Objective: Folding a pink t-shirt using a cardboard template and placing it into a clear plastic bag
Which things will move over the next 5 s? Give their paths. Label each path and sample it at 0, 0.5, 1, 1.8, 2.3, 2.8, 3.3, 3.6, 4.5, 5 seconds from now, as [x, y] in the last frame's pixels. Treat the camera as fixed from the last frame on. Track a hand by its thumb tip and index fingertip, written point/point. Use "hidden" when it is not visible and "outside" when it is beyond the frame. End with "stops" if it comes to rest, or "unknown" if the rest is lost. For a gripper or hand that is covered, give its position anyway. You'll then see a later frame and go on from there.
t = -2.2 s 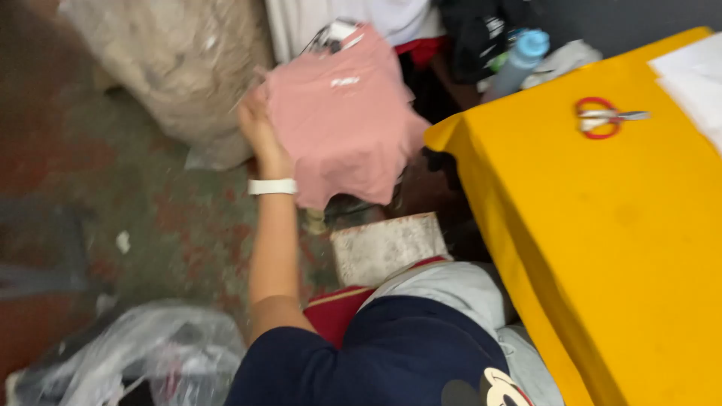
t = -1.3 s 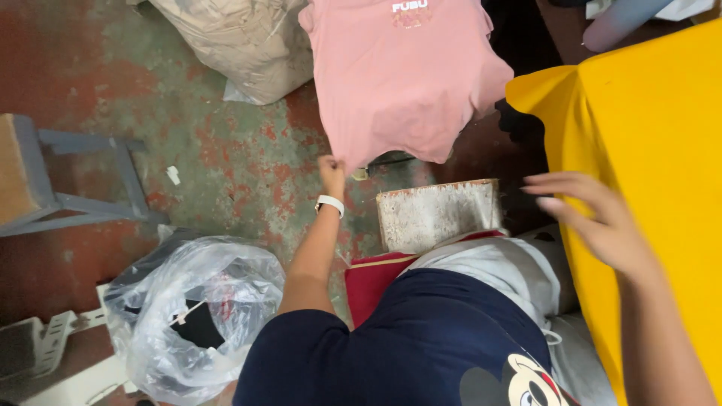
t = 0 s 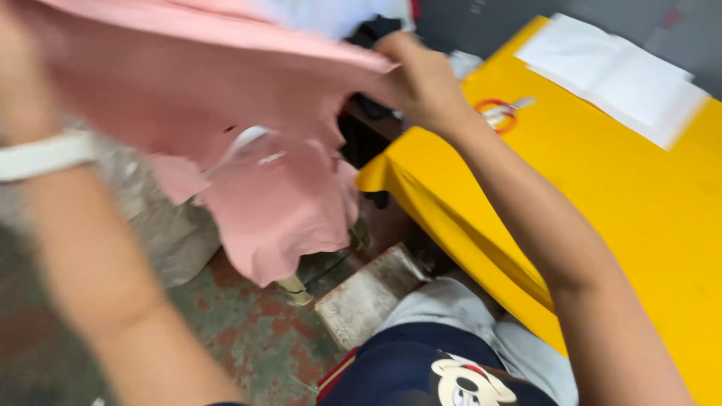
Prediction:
pink t-shirt: [197, 73] [423, 121] [595, 211] [649, 239] [644, 242] [637, 244] [612, 224] [609, 222] [631, 215] [623, 197]
red-handled scissors: [499, 113] [499, 113] [499, 113] [499, 113] [499, 113] [499, 113] [499, 113] [499, 113] [493, 98] [480, 86]
right hand: [381, 91]/[381, 68] [612, 136]/[620, 147] outside outside outside [517, 197]/[501, 184] [457, 179]/[462, 169] [505, 253]/[504, 244] [592, 107]/[580, 101] [543, 100]/[542, 104]

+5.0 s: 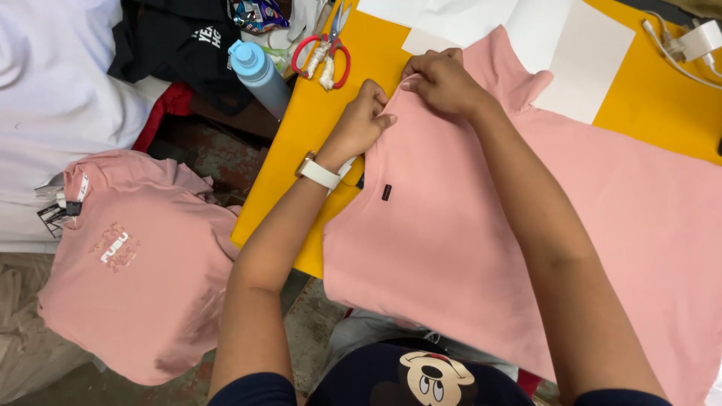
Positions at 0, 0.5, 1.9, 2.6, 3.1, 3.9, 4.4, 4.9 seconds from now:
pink t-shirt: [519, 226] [526, 217] [504, 211] [500, 217] [496, 222] [527, 278] [554, 288] [560, 280]
left hand: [396, 122]/[382, 108] [397, 127]/[407, 102] [378, 100]/[371, 93] [366, 145]/[375, 109] [336, 295]/[348, 266] [362, 255]/[360, 221] [432, 311]/[443, 270] [505, 381]/[523, 368]
right hand: [405, 84]/[406, 88] [432, 83]/[423, 73] [488, 31]/[499, 14] [385, 71]/[411, 56] [375, 176]/[363, 135] [353, 335]/[344, 333] outside outside

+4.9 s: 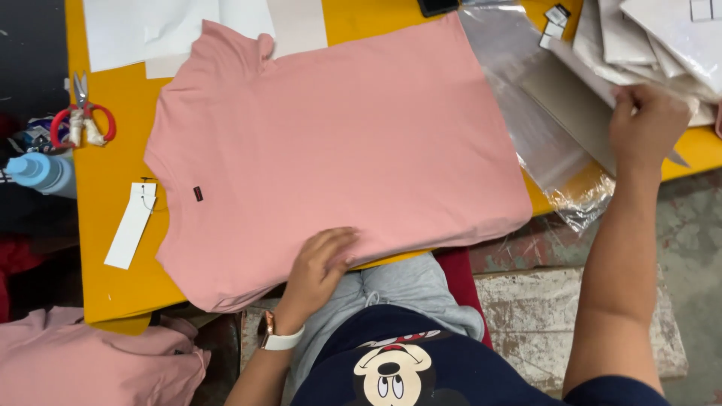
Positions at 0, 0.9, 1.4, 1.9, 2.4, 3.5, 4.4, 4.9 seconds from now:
pink t-shirt: [338, 158] [331, 157] [331, 157] [331, 157] [331, 157] [306, 167] [329, 148] [339, 149]
cardboard template: [604, 96] [584, 100] [570, 118] [380, 207] [226, 200] [212, 202] [229, 168] [233, 160]
left hand: [350, 257]/[357, 238] [376, 294]/[383, 279] [354, 276]/[375, 256] [314, 260]/[299, 245] [155, 262]/[146, 263] [272, 331]/[268, 296] [201, 173]/[182, 191] [207, 174]/[201, 188]
right hand: [614, 95]/[611, 95] [574, 135]/[579, 135] [568, 168]/[581, 189] [410, 157]/[410, 147] [249, 142]/[244, 135] [238, 249]/[206, 233] [278, 225]/[238, 207] [430, 250]/[434, 231]

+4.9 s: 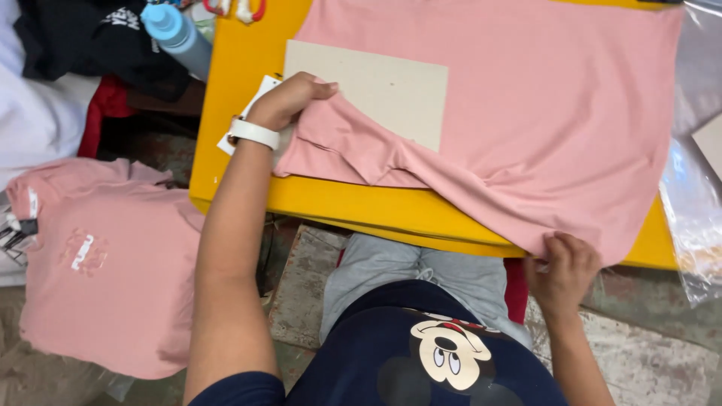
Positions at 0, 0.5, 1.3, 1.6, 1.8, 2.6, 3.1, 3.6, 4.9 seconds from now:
pink t-shirt: [485, 113] [485, 106] [485, 99] [486, 100] [488, 91] [482, 98] [474, 108] [472, 116] [474, 116]
left hand: [339, 89]/[329, 101] [342, 84]/[340, 97] [343, 79]/[338, 94] [343, 79]/[338, 94] [344, 81]/[340, 93] [344, 76]/[352, 64] [340, 77]/[349, 65] [260, 158]/[231, 150] [281, 166]/[246, 164]
right hand: [531, 254]/[549, 238] [655, 161]/[659, 159] [669, 166]/[673, 158] [675, 137]/[701, 124] [661, 128]/[690, 116] [395, 92]/[386, 85] [344, 107]/[349, 63] stops

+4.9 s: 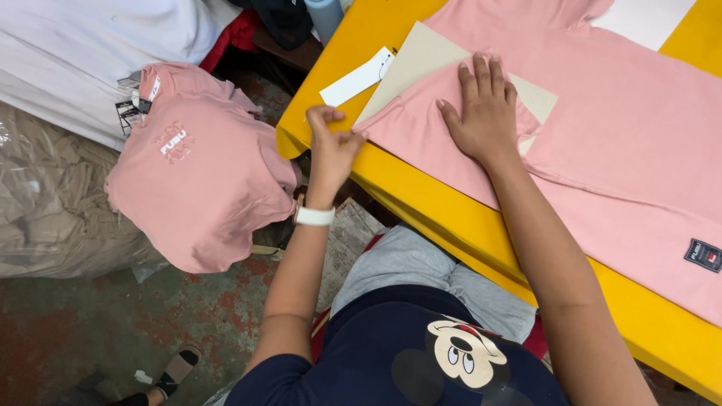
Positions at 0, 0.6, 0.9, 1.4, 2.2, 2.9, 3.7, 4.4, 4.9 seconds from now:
pink t-shirt: [564, 152] [559, 152] [563, 151] [592, 138] [565, 155] [575, 164] [568, 168] [561, 165] [572, 177]
left hand: [362, 131]/[335, 116] [359, 132]/[336, 116] [358, 112]/[357, 94] [449, 105]/[460, 64] [443, 93]/[450, 67] [468, 62]/[474, 14] [483, 111]/[481, 56] [444, 92]/[466, 69] [441, 66]/[456, 69]
right hand: [440, 101]/[463, 65] [439, 101]/[462, 66] [440, 100]/[463, 65] [503, 29]/[497, 17] [419, 157]/[428, 154] [404, 162]/[413, 157] outside outside [498, 145]/[497, 135]

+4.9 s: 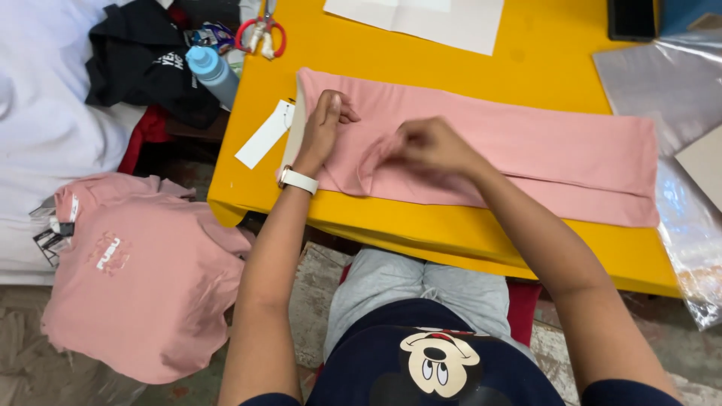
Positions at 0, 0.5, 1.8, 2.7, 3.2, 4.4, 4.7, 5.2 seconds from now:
pink t-shirt: [474, 152] [470, 155] [462, 139] [453, 142] [451, 141] [401, 125] [469, 150] [460, 151]
left hand: [334, 100]/[349, 99] [340, 109]/[337, 82] [316, 51]/[303, 63] [350, 125]/[338, 93] [377, 131]/[366, 100] [390, 121]/[390, 107] [418, 111]/[422, 106] [418, 83]/[407, 84]
right hand: [407, 147]/[402, 139] [420, 108]/[424, 82] [321, 132]/[333, 109] [520, 137]/[528, 111] [620, 158]/[641, 162] [501, 155]/[506, 155] [547, 210]/[549, 204] [516, 86]/[523, 85]

